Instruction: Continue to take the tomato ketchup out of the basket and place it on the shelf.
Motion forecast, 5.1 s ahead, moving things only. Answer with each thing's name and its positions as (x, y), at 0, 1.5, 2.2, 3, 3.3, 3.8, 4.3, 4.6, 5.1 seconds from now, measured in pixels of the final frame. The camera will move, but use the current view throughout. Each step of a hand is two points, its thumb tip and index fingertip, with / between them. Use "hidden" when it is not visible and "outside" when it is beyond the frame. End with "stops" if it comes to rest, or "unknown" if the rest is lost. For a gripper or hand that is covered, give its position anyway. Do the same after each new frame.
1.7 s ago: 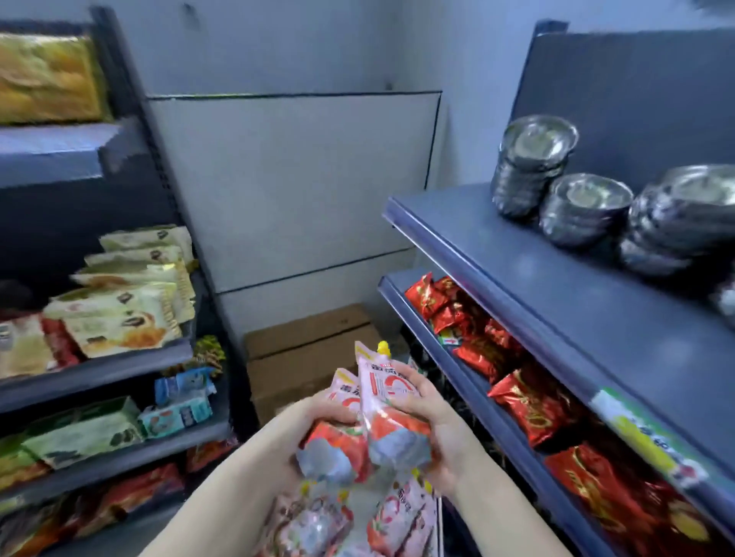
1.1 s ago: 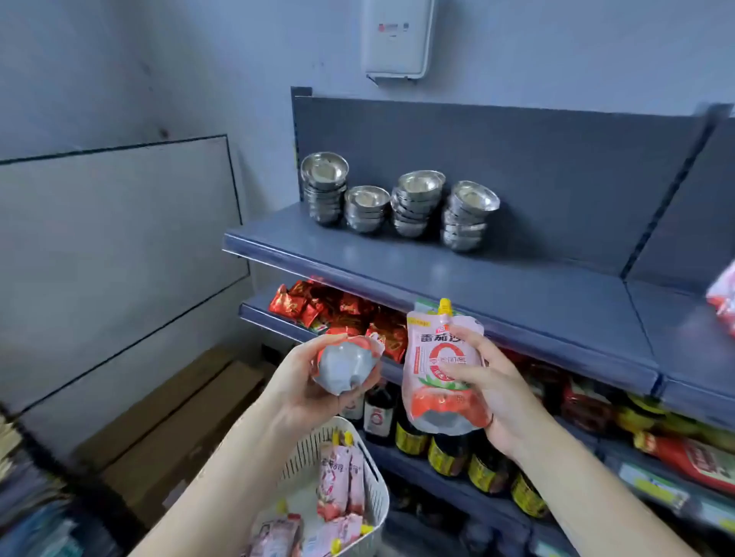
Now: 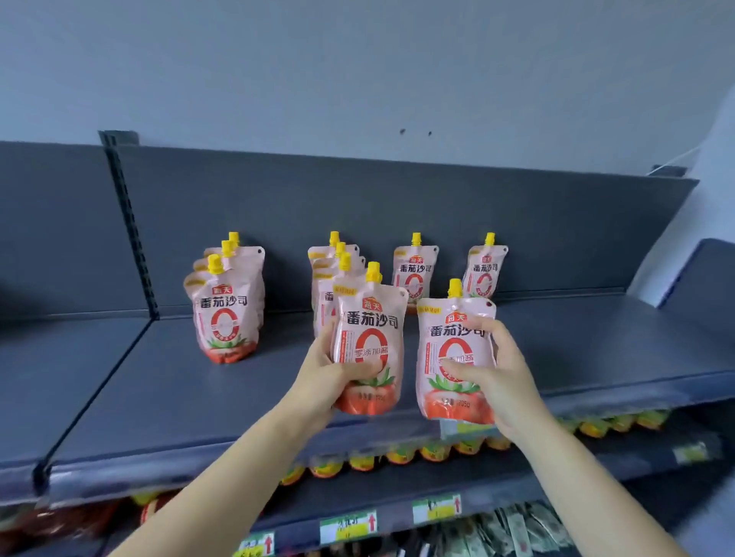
pink ketchup pouch with yellow cap: (370, 345) (428, 320) (468, 280) (449, 347) (452, 346) (456, 354) (464, 355) (456, 358) (444, 306)
pink ketchup pouch with yellow cap: (455, 356) (431, 277) (429, 282) stops
left hand: (382, 370)/(367, 325) (417, 352)/(390, 276) (459, 293)/(447, 261) (427, 375)/(434, 339) (431, 375)/(438, 342) (442, 366)/(443, 354) (457, 366)/(454, 340) (463, 353)/(460, 338) (433, 313)/(437, 263)
right hand: (440, 367)/(461, 323) (425, 311)/(422, 266) (463, 275)/(454, 263) (463, 379)/(458, 336) (466, 373)/(466, 341) (473, 379)/(460, 355) (480, 357)/(476, 343) (461, 350)/(466, 332) (451, 303)/(445, 266)

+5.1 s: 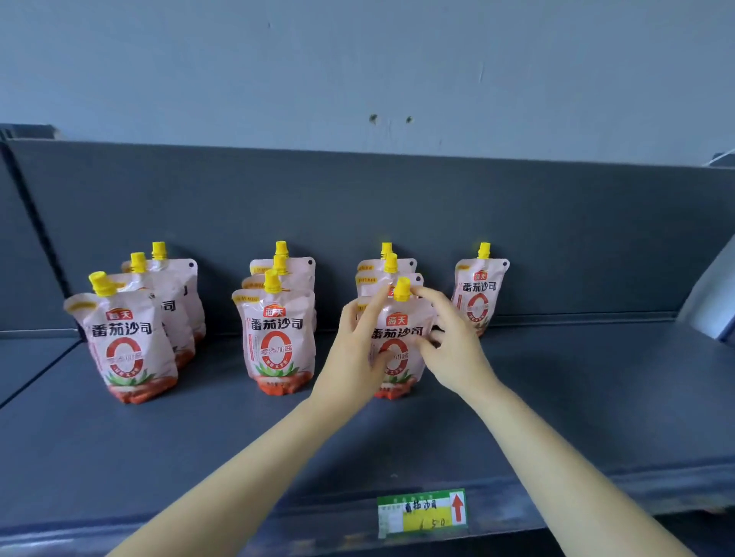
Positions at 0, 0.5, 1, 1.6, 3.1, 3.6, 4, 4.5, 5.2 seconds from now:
pink ketchup pouch with yellow cap: (397, 345) (390, 331) stops
left hand: (389, 350)/(392, 285) (380, 367)/(372, 293) (252, 465)/(185, 375) unknown
right hand: (415, 338)/(406, 288) (409, 349)/(421, 286) (301, 450)/(310, 357) unknown

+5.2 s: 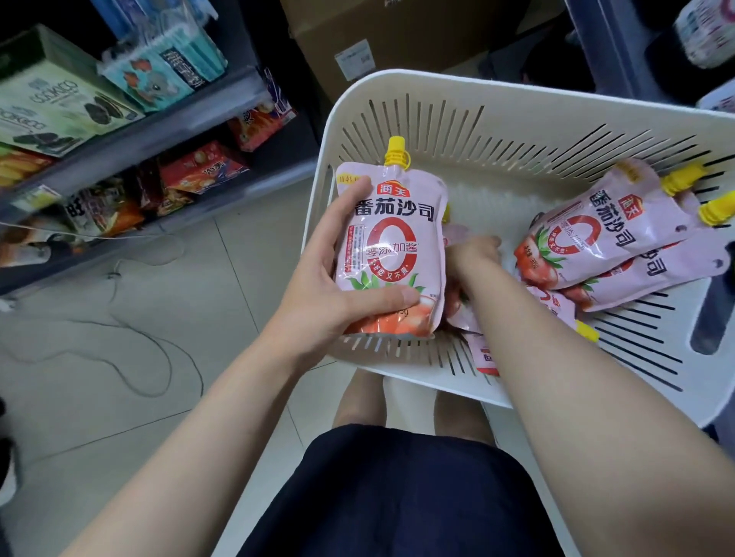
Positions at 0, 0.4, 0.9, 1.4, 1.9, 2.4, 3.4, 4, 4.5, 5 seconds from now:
pink ketchup pouch with yellow cap: (390, 247) (356, 233) (332, 221) hidden hidden hidden hidden hidden hidden hidden
pink ketchup pouch with yellow cap: (452, 270) (434, 297) (424, 240) hidden hidden hidden hidden hidden hidden hidden
left hand: (411, 304)/(378, 194) (373, 293)/(355, 174) (347, 284)/(326, 154) unknown
right hand: (454, 249)/(480, 241) (388, 264)/(404, 239) (408, 241)/(404, 196) unknown

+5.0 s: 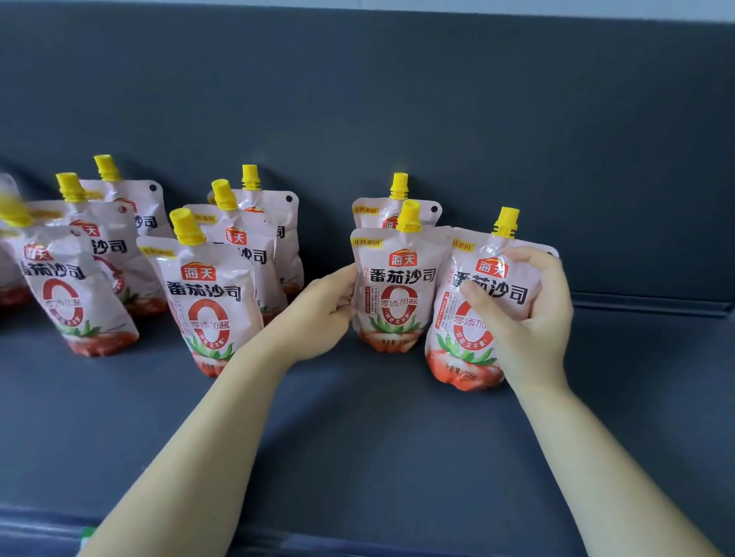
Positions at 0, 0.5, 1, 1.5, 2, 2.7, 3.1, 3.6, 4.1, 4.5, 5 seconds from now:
pink ketchup pouch with yellow cap: (397, 287) (393, 277) (398, 278) (398, 246) (398, 246) (398, 246) (398, 246) (398, 246) (398, 246) hidden hidden
pink ketchup pouch with yellow cap: (482, 308) (476, 303) (482, 311) (519, 290) (513, 303) (407, 323) (394, 309) (391, 303) (283, 397) hidden hidden
left hand: (343, 310)/(382, 276) (379, 305)/(379, 257) (378, 279)/(381, 259) (491, 362)/(453, 263) (444, 387)/(451, 336) (405, 409)/(371, 267) (403, 382)/(348, 260) (410, 361)/(336, 262) (27, 510)/outside unknown
right hand: (466, 283)/(502, 255) (464, 307)/(490, 244) (484, 297)/(504, 249) (525, 256)/(527, 219) (525, 266)/(554, 208) (408, 307)/(430, 244) (379, 360)/(409, 259) (373, 342)/(440, 245) (22, 420)/(25, 266) unknown

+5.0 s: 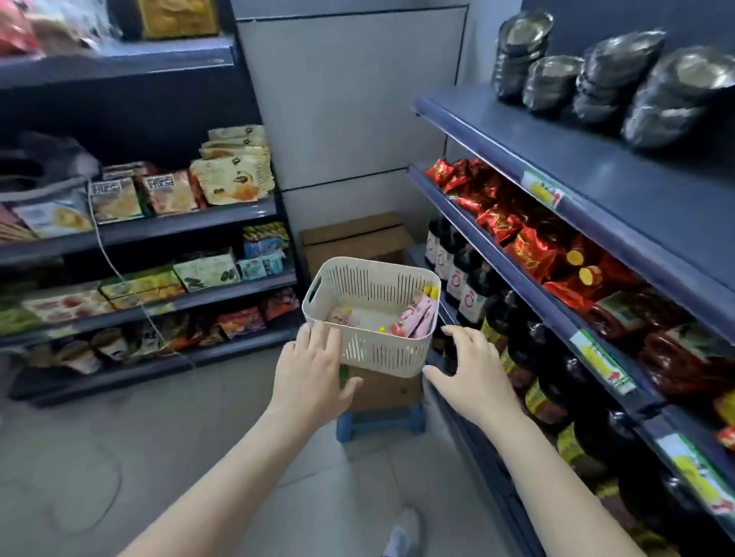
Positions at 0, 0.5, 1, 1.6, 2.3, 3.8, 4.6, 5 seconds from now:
pink ketchup pouch with yellow cap: hidden (382, 335) (382, 335) (394, 341) (376, 331) (363, 329) (369, 279) (386, 179)
pink ketchup pouch with yellow cap: (413, 316) (413, 316) (413, 316) (411, 311) (414, 312) (394, 345) (411, 289) (446, 220)
left hand: (359, 391)/(330, 351) (366, 319)/(347, 318) (374, 322)/(374, 312) (395, 348)/(388, 335) (382, 330)/(392, 332) (368, 347)/(365, 315) (369, 270)/(379, 274) (372, 169)/(404, 171)
right hand: (425, 365)/(443, 327) (394, 289)/(401, 280) (392, 307)/(412, 305) (392, 307)/(413, 313) (407, 316)/(428, 293) (394, 343)/(381, 324) (405, 287)/(407, 266) (435, 196)/(452, 194)

